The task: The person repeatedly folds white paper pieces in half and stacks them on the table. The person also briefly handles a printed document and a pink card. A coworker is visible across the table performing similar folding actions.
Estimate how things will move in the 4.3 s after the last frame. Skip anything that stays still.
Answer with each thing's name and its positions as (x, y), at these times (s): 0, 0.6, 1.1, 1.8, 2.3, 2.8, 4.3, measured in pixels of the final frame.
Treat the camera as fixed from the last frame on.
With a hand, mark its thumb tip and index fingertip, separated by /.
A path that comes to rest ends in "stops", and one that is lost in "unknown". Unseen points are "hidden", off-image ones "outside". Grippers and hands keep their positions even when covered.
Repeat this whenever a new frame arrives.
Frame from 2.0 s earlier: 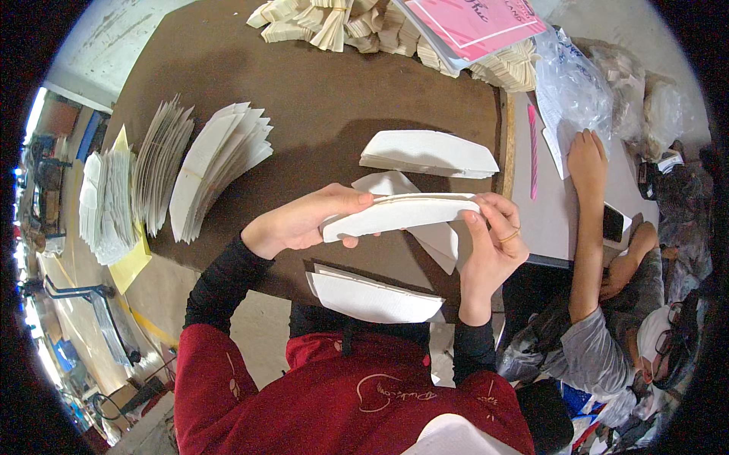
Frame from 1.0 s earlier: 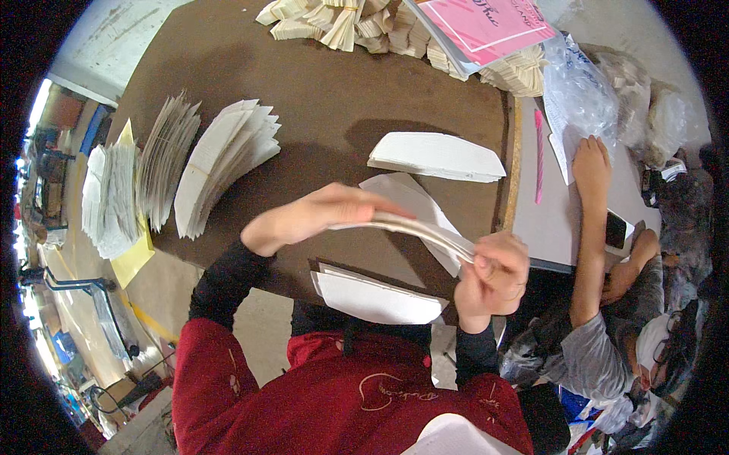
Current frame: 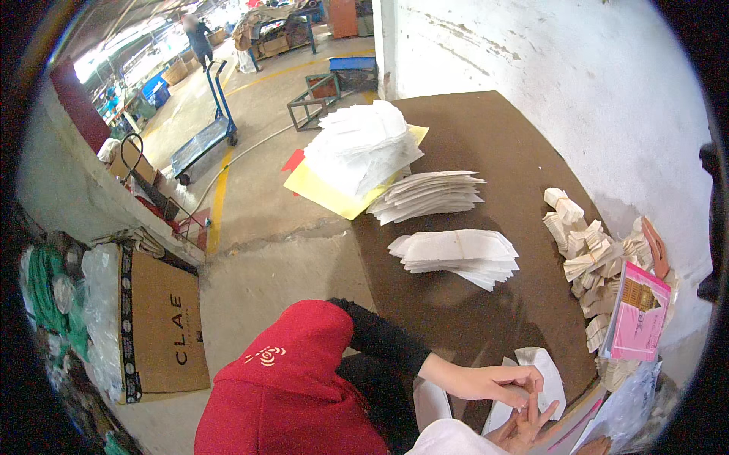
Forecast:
thin stack of white paper pieces: (518, 397) (527, 401) (518, 369) (498, 313) (505, 416) (481, 410) (545, 376)
left hand: (522, 404)/(535, 396) (523, 412)/(544, 395) (511, 409)/(531, 391) (521, 258)/(541, 288) (530, 410)/(508, 429) (465, 395)/(486, 393) (524, 366)/(549, 349)
right hand: (519, 408)/(522, 408) (520, 408)/(528, 409) (505, 409)/(507, 400) outside (509, 426)/(521, 427) (480, 441)/(491, 434) (542, 403)/(573, 393)

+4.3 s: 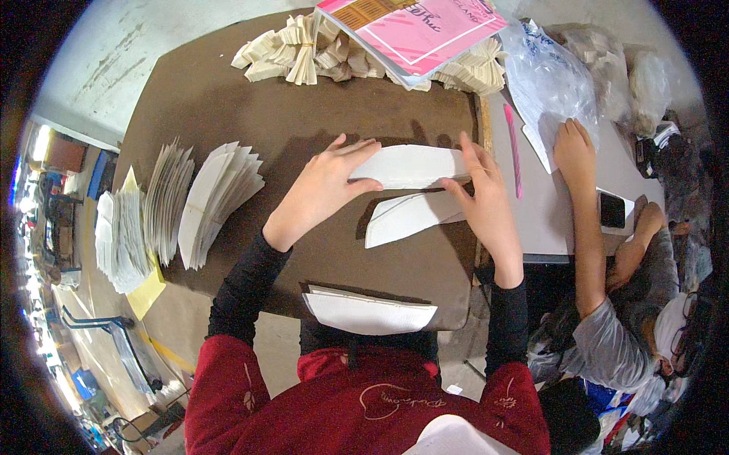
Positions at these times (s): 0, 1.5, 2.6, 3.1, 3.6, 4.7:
loose white paper pieces: (412, 216) (418, 248) (414, 161) hidden hidden hidden
stack of curved white paper pieces: (370, 313) (370, 313) (370, 313) (381, 323) (421, 280) (420, 314)
left hand: (377, 185)/(378, 145) (411, 274)/(425, 243) (369, 182)/(372, 145) (365, 352)/(384, 291) (418, 324)/(410, 263) (383, 301)/(398, 276)
right hand: (446, 181)/(463, 139) (459, 245)/(458, 231) (460, 173)/(469, 141) (413, 342)/(410, 297) (423, 286)/(472, 222) (431, 340)/(443, 317)

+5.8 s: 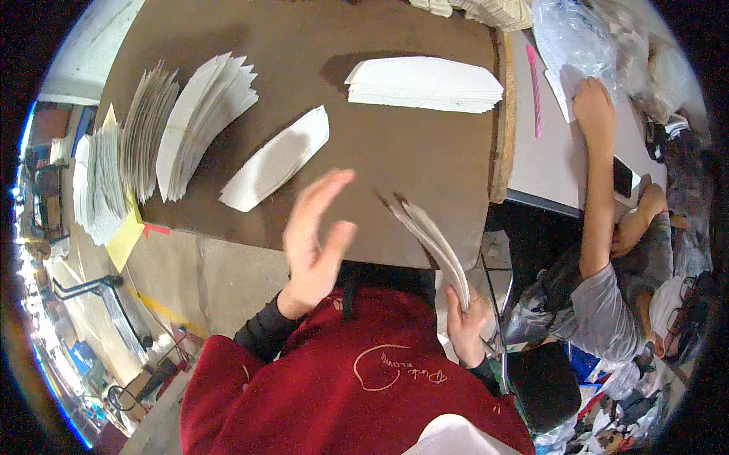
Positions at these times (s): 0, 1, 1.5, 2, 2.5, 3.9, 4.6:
stack of curved white paper pieces: (439, 248) (377, 195) (526, 212) (395, 190) (389, 209) (402, 232) (414, 238)
thick rubber-banded bundle of white paper: (202, 119) (202, 119) (202, 119) (202, 119) (202, 119) (202, 119) (210, 87)
left hand: (351, 232)/(341, 178) (354, 220)/(360, 215) (331, 193)/(334, 190) (346, 220)/(351, 213) (369, 225)/(372, 211) (219, 151)/(170, 119) (164, 132)/(203, 110)
right hand: (446, 292)/(455, 275) (370, 235)/(390, 220) (583, 254)/(584, 253) (378, 237)/(395, 234) (457, 188)/(455, 164) (470, 235)/(471, 211) (550, 98)/(517, 92)

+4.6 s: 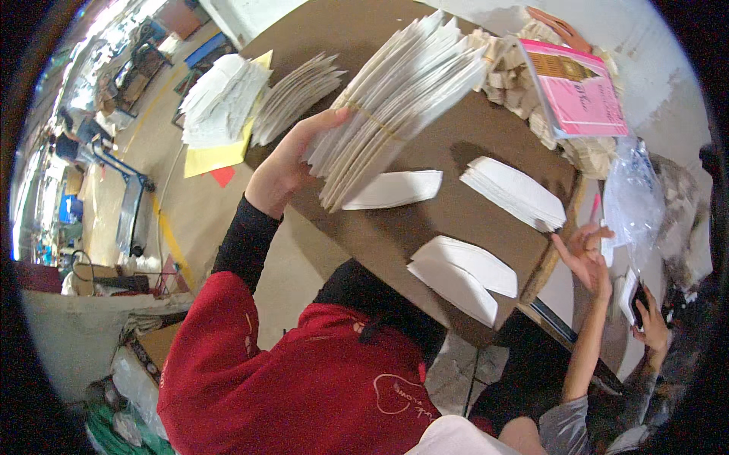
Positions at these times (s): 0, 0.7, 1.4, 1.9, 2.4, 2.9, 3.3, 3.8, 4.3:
stack of curved white paper pieces: (453, 291) (453, 291) (453, 291) (459, 301) (460, 309) (461, 317) (454, 315) (455, 316) (472, 318)
thick rubber-banded bundle of white paper: (393, 108) (603, 287) (660, 253) stops
left hand: (346, 111)/(367, 117) (609, 293)/(614, 265) (501, 269)/(521, 247) (429, 302)/(453, 282) (434, 307)/(461, 302) (429, 308)/(455, 315) (450, 303)/(462, 304) (464, 310)/(471, 310) (453, 320)/(454, 310)
right hand: (596, 243)/(573, 229) (620, 248)/(645, 240) (662, 283)/(653, 236) (669, 283)/(675, 253) (467, 326)/(469, 314) (469, 333)/(463, 326) (474, 319)/(473, 304) (479, 306)/(478, 299) (468, 325)/(466, 319)

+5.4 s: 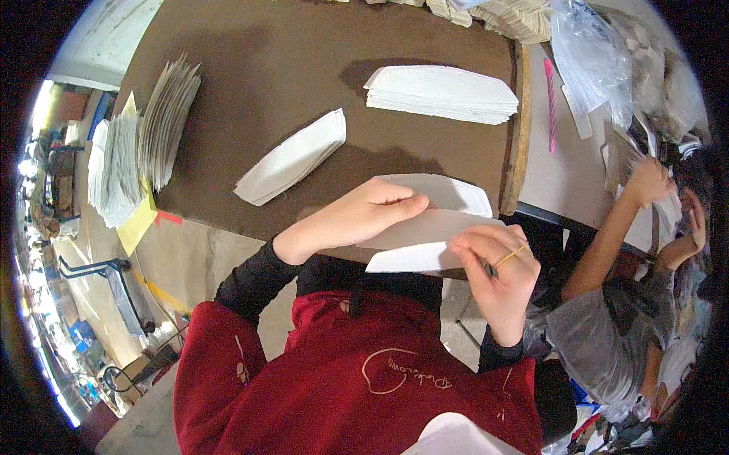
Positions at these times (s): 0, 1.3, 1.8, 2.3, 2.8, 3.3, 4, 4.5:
stack of curved white paper pieces: (416, 241) (437, 233) (440, 232) (440, 231) (442, 231) (435, 236) (424, 201) (421, 233)
left hand: (425, 203)/(423, 217) (428, 162)/(469, 218) (426, 165)/(472, 215) (427, 169)/(474, 214) (445, 215)/(465, 213) (405, 214)/(438, 217) (393, 223)/(398, 185) (389, 237)/(397, 225)
right hand: (459, 249)/(461, 242) (481, 224)/(482, 218) (482, 224)/(486, 217) (483, 224)/(487, 217) (481, 229)/(489, 209) (473, 238)/(475, 212) (450, 218)/(460, 190) (447, 251)/(444, 230)

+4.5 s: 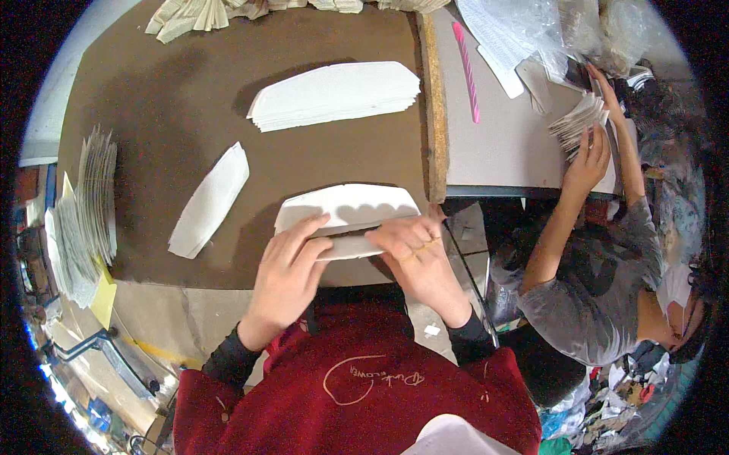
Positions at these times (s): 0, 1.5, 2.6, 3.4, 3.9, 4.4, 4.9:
stack of curved white paper pieces: (351, 246) (348, 220) (351, 233) (351, 227) (351, 222) (333, 257) (334, 229)
left hand: (322, 257)/(324, 243) (315, 232)/(306, 225) (323, 246)/(318, 220) (331, 240)/(321, 201) (327, 234)/(319, 199) (330, 256)/(324, 219) (300, 215)/(315, 193)
right hand: (386, 254)/(374, 236) (383, 227)/(388, 218) (385, 243)/(382, 215) (373, 237)/(373, 204) (373, 233)/(371, 191) (380, 266)/(357, 251) (374, 225)/(362, 204)

